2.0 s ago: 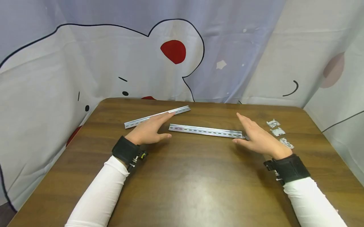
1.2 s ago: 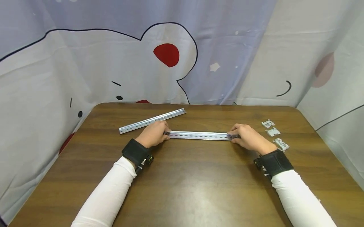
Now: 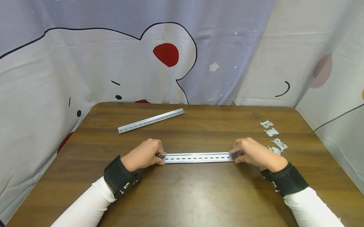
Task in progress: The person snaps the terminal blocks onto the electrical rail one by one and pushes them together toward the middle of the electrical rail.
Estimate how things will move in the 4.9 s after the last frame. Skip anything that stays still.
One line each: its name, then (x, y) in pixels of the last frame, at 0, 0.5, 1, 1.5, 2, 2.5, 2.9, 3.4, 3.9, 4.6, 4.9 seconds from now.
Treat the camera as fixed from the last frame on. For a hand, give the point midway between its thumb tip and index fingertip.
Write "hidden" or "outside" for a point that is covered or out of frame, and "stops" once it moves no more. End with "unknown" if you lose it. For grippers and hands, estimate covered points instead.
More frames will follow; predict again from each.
grey terminal block: hidden hidden hidden (245, 145) (245, 147) (248, 147) (249, 150) (247, 154) (244, 158) stops
right hand: (229, 157) (231, 160) (230, 159) (238, 144) (242, 146) (243, 145) (245, 149) (242, 150) (240, 153) stops

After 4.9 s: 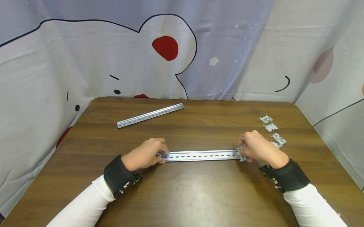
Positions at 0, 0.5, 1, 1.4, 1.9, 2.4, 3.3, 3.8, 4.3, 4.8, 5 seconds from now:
grey terminal block: (241, 153) (240, 153) (239, 154) (238, 154) (239, 153) (239, 153) (235, 153) (230, 153) (223, 153) (216, 153) (213, 153)
right hand: (237, 150) (237, 149) (238, 148) (236, 147) (233, 150) (236, 149) (234, 150) (228, 150) (221, 150) (214, 150) (211, 150)

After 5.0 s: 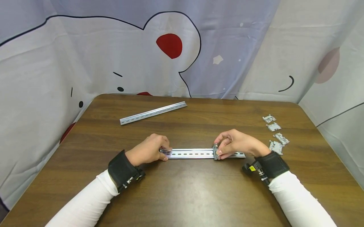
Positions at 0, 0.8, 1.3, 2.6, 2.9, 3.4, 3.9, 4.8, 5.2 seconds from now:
grey terminal block: (216, 152) (205, 152) (199, 151) (195, 151) stops
right hand: (214, 148) (203, 148) (197, 149) (196, 149) (201, 147) (226, 135) (255, 129) (271, 146) (277, 144)

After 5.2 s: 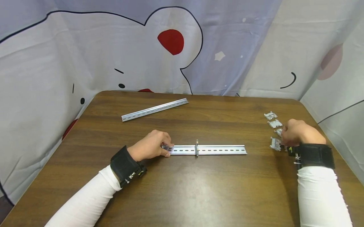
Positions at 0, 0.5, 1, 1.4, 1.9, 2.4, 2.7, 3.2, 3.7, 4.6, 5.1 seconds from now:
grey terminal block: (276, 144) (275, 144) (272, 142) (264, 142) (251, 146) (247, 148) (245, 148) (245, 150) (244, 147) stops
right hand: (278, 141) (280, 139) (268, 139) (259, 138) (247, 142) (244, 144) stops

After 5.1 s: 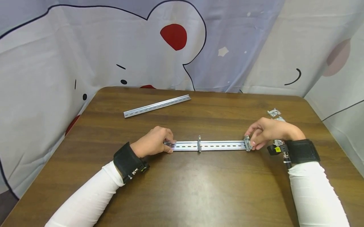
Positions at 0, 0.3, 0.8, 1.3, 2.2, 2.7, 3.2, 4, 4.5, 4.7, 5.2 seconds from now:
grey terminal block: (247, 143) (247, 143) (243, 144) (237, 143) (227, 144) (227, 144) (224, 143) (218, 144) (213, 143) (210, 143) (205, 144)
right hand: (245, 141) (244, 141) (240, 141) (234, 141) (226, 141) (227, 146) (226, 146) (219, 145) (214, 146) (211, 146) (205, 146)

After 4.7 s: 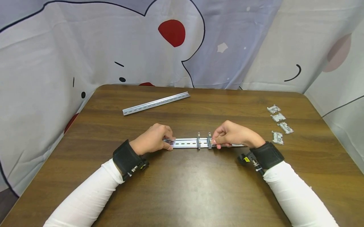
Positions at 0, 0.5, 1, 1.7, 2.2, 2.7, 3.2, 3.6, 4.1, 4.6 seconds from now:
grey terminal block: (209, 141) (204, 141) (201, 141) stops
right hand: (210, 143) (204, 143) (202, 143) (201, 144) (208, 144) (233, 134) (268, 132) (277, 136) (274, 139) (270, 138)

